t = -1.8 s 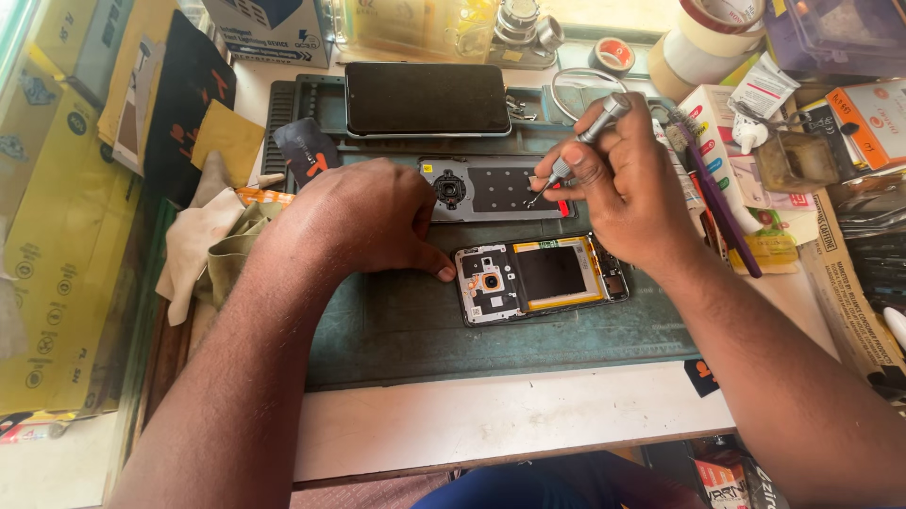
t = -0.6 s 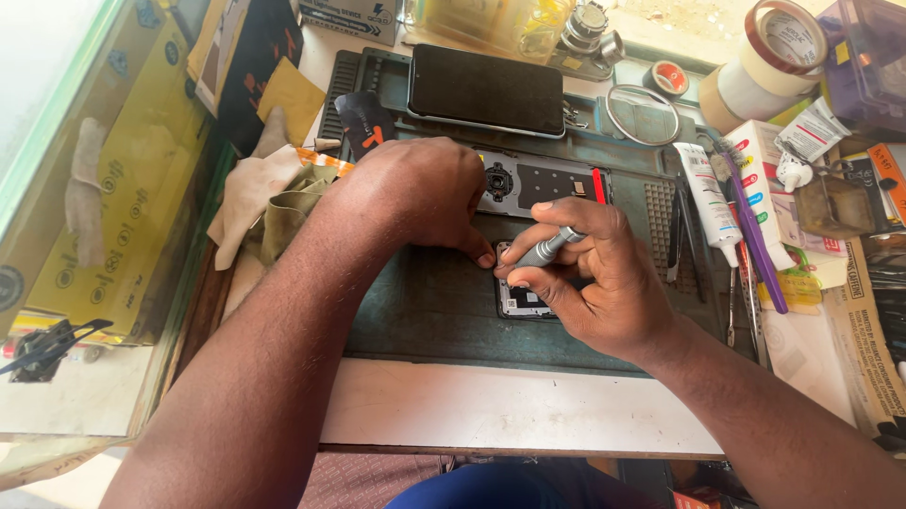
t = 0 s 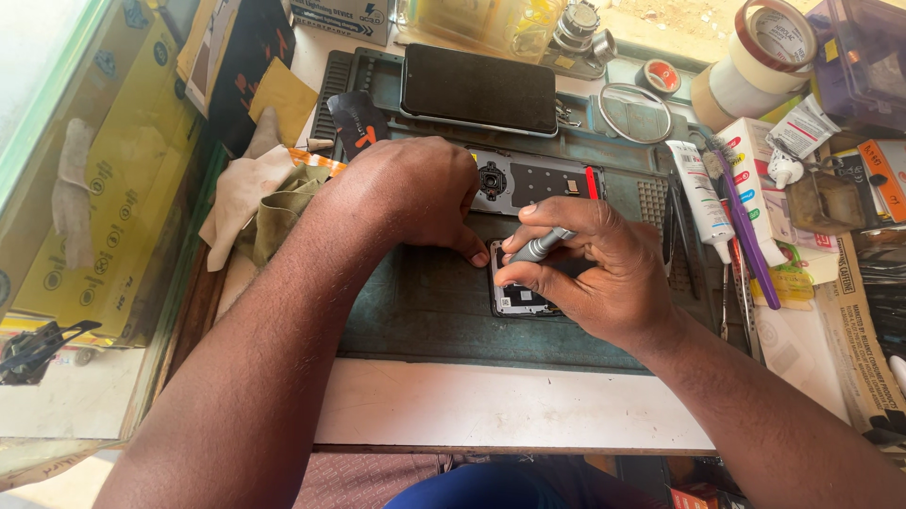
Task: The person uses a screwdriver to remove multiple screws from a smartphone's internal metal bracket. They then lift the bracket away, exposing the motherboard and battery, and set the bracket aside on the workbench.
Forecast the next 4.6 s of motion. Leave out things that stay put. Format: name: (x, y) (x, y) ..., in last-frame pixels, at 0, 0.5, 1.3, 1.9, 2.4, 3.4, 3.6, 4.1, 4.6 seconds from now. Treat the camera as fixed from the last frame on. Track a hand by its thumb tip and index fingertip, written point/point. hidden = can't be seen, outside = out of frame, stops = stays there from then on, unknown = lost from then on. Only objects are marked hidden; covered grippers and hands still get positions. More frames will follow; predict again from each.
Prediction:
silver precision screwdriver: (538, 247) (536, 251) (528, 253) (513, 277) (520, 280) (528, 290) stops
left hand: (479, 271)/(444, 225) (479, 272)/(443, 228) (471, 276)/(442, 230) (467, 284)/(441, 242) (472, 295)/(441, 251) (479, 303)/(447, 259) stops
right hand: (509, 277)/(530, 211) (513, 281)/(529, 217) (506, 281)/(519, 212) (501, 295)/(494, 238) (517, 296)/(509, 244) (525, 305)/(518, 251) (546, 294)/(516, 248) stops

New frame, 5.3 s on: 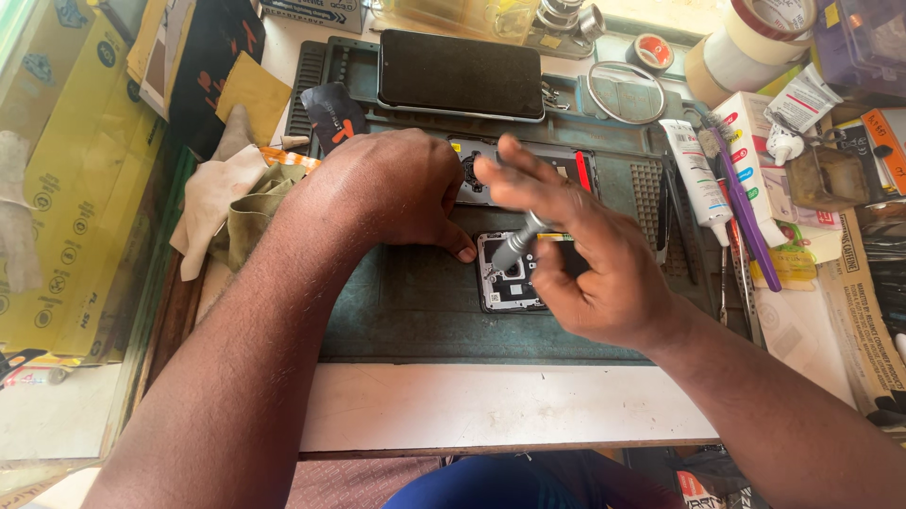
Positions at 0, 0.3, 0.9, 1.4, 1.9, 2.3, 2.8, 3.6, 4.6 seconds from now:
silver precision screwdriver: (515, 245) (521, 251) (527, 220) (533, 205) (536, 210) (517, 241) (510, 248) (495, 261) (491, 252)
left hand: (464, 267)/(428, 221) (464, 266)/(429, 221) (465, 263)/(432, 221) (463, 271)/(431, 230) (462, 280)/(428, 238) (461, 281)/(426, 237) (460, 280)/(426, 236) (454, 279)/(422, 235) (448, 277)/(419, 234)
right hand: (532, 253)/(500, 197) (533, 264)/(508, 202) (525, 245)/(536, 144) (532, 213)/(545, 134) (529, 222)/(550, 139) (505, 265)/(518, 183) (505, 275)/(506, 188) (494, 287)/(495, 216) (492, 273)/(489, 205)

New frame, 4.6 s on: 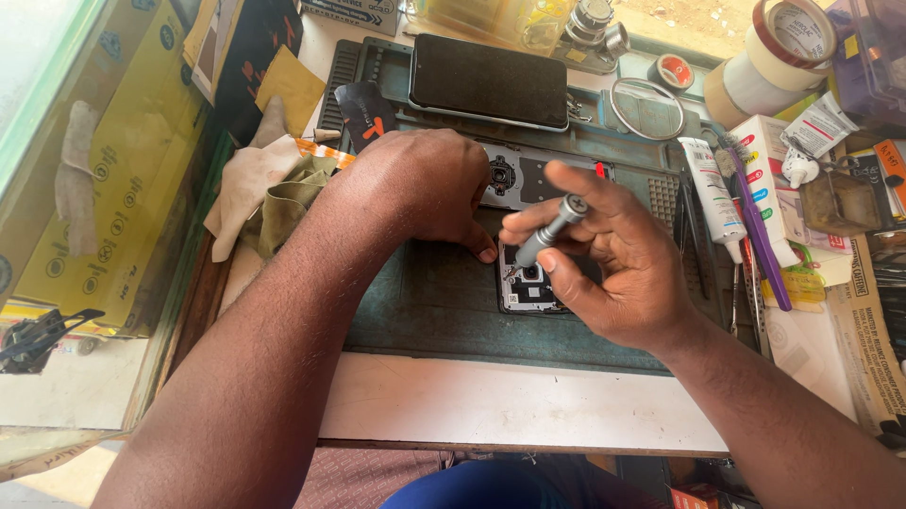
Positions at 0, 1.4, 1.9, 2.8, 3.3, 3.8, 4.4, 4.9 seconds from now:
silver precision screwdriver: (546, 235) (608, 149) (611, 146) (626, 147) (574, 194) (524, 240) (513, 263) (511, 257)
left hand: (487, 264)/(456, 217) (463, 269)/(435, 222) (455, 271)/(426, 222) (460, 269)/(429, 219) (459, 272)/(428, 221) (452, 272)/(424, 223) stops
right hand: (542, 258)/(551, 180) (604, 150)/(609, 132) (619, 129)/(616, 127) (656, 123)/(618, 133) (558, 210)/(596, 137) (509, 262)/(519, 190) (494, 293)/(507, 228) (526, 266)/(496, 215)

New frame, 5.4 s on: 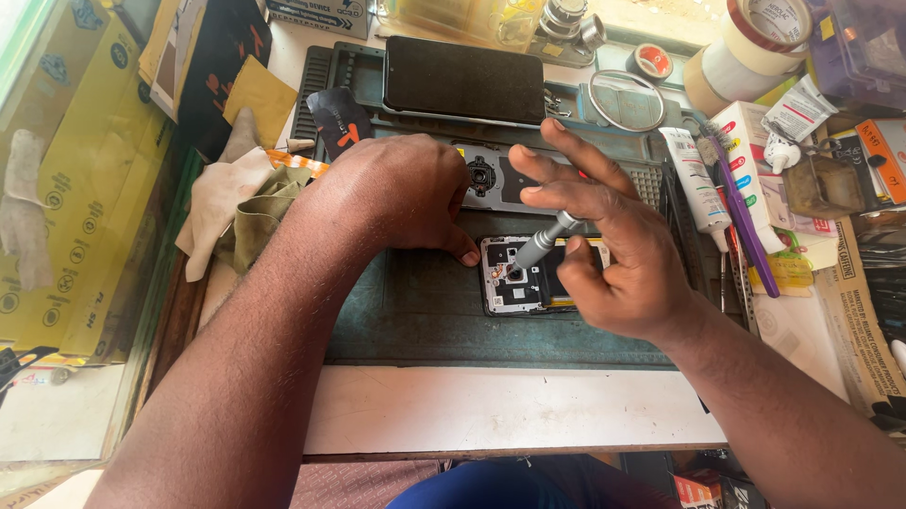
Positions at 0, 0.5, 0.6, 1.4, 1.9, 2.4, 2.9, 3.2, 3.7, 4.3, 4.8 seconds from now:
silver precision screwdriver: (538, 245) (542, 245) (541, 244) (546, 236) (552, 233) (551, 232) (552, 240) (554, 229) (584, 197) (639, 137) (635, 143)
left hand: (469, 271)/(437, 222) (472, 270)/(439, 221) (472, 270)/(439, 221) (476, 268)/(444, 223) (480, 268)/(445, 222) (480, 268)/(448, 221) (483, 268)/(453, 220) (484, 265)/(453, 219) (485, 263)/(455, 219) (481, 263)/(451, 218) (478, 267)/(448, 222)
right hand: (565, 240)/(530, 191) (564, 240)/(533, 191) (554, 246)/(535, 196) (561, 243)/(536, 193) (558, 242)/(542, 186) (562, 242)/(544, 185) (546, 267)/(545, 198) (554, 251)/(553, 170) (581, 224)/(613, 123) (613, 143)/(621, 130) (624, 138)/(621, 133)

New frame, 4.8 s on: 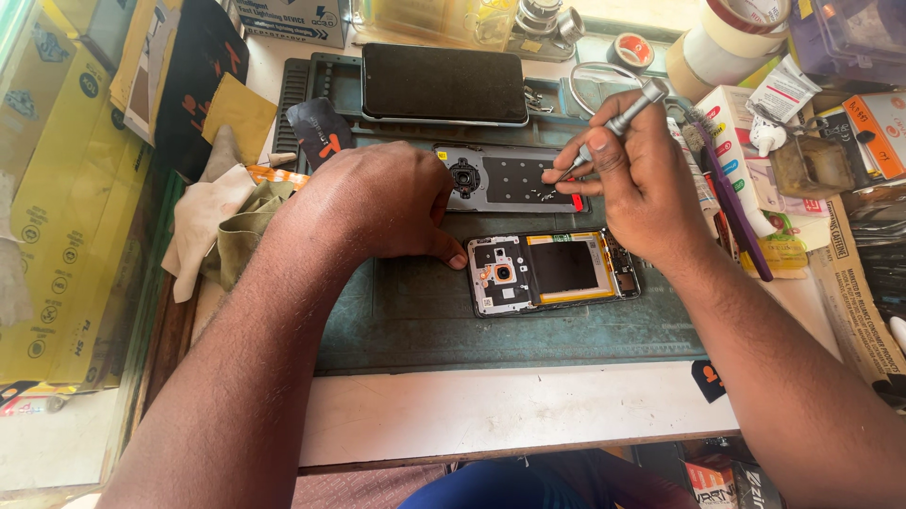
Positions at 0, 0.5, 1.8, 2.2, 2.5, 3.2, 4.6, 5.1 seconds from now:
silver precision screwdriver: (609, 134) (548, 196) (530, 226) (530, 224) (532, 217) (534, 221) (532, 223) (532, 212)
left hand: (455, 274)/(423, 228) (459, 272)/(424, 227) (475, 264)/(442, 217) (475, 266)/(441, 222) (475, 269)/(439, 224) (474, 268)/(438, 225) (475, 266)/(441, 225) (477, 251)/(441, 208)
right hand: (596, 130)/(595, 124) (526, 232)/(555, 131) (517, 251)/(522, 175) (519, 248)/(518, 177) (543, 230)/(518, 168) (542, 238)/(522, 174) (554, 228)/(517, 170) (561, 214)/(520, 160)

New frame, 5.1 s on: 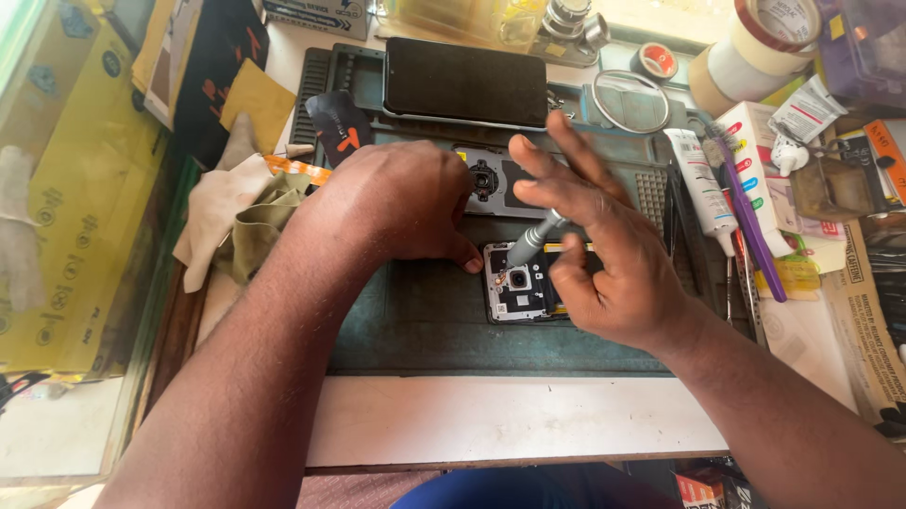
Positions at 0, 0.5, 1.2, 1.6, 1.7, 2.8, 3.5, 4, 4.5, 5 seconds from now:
silver precision screwdriver: (531, 240) (531, 230) (538, 205) (565, 189) (572, 178) (611, 116) (600, 156) (553, 232) (544, 254) (534, 275)
opened smartphone with exposed battery: (563, 280) (563, 280) (563, 280) (563, 280) (563, 280) (560, 262) (560, 260) (541, 255) (538, 262) (535, 267)
left hand: (473, 272)/(439, 225) (469, 264)/(437, 216) (469, 251)/(439, 205) (473, 249)/(440, 204) (473, 247)/(441, 202) (490, 290)/(485, 216) (490, 319)/(484, 218) (466, 277)/(444, 216) (462, 278)/(431, 229) (458, 281)/(432, 235)
right hand: (560, 242)/(523, 189) (560, 227)/(516, 179) (527, 235)/(536, 148) (554, 215)/(586, 111) (560, 204)/(604, 89) (597, 124)/(606, 101) (574, 190)/(596, 133) (535, 267)/(547, 194) (527, 294)/(541, 224) (528, 310)/(519, 254)

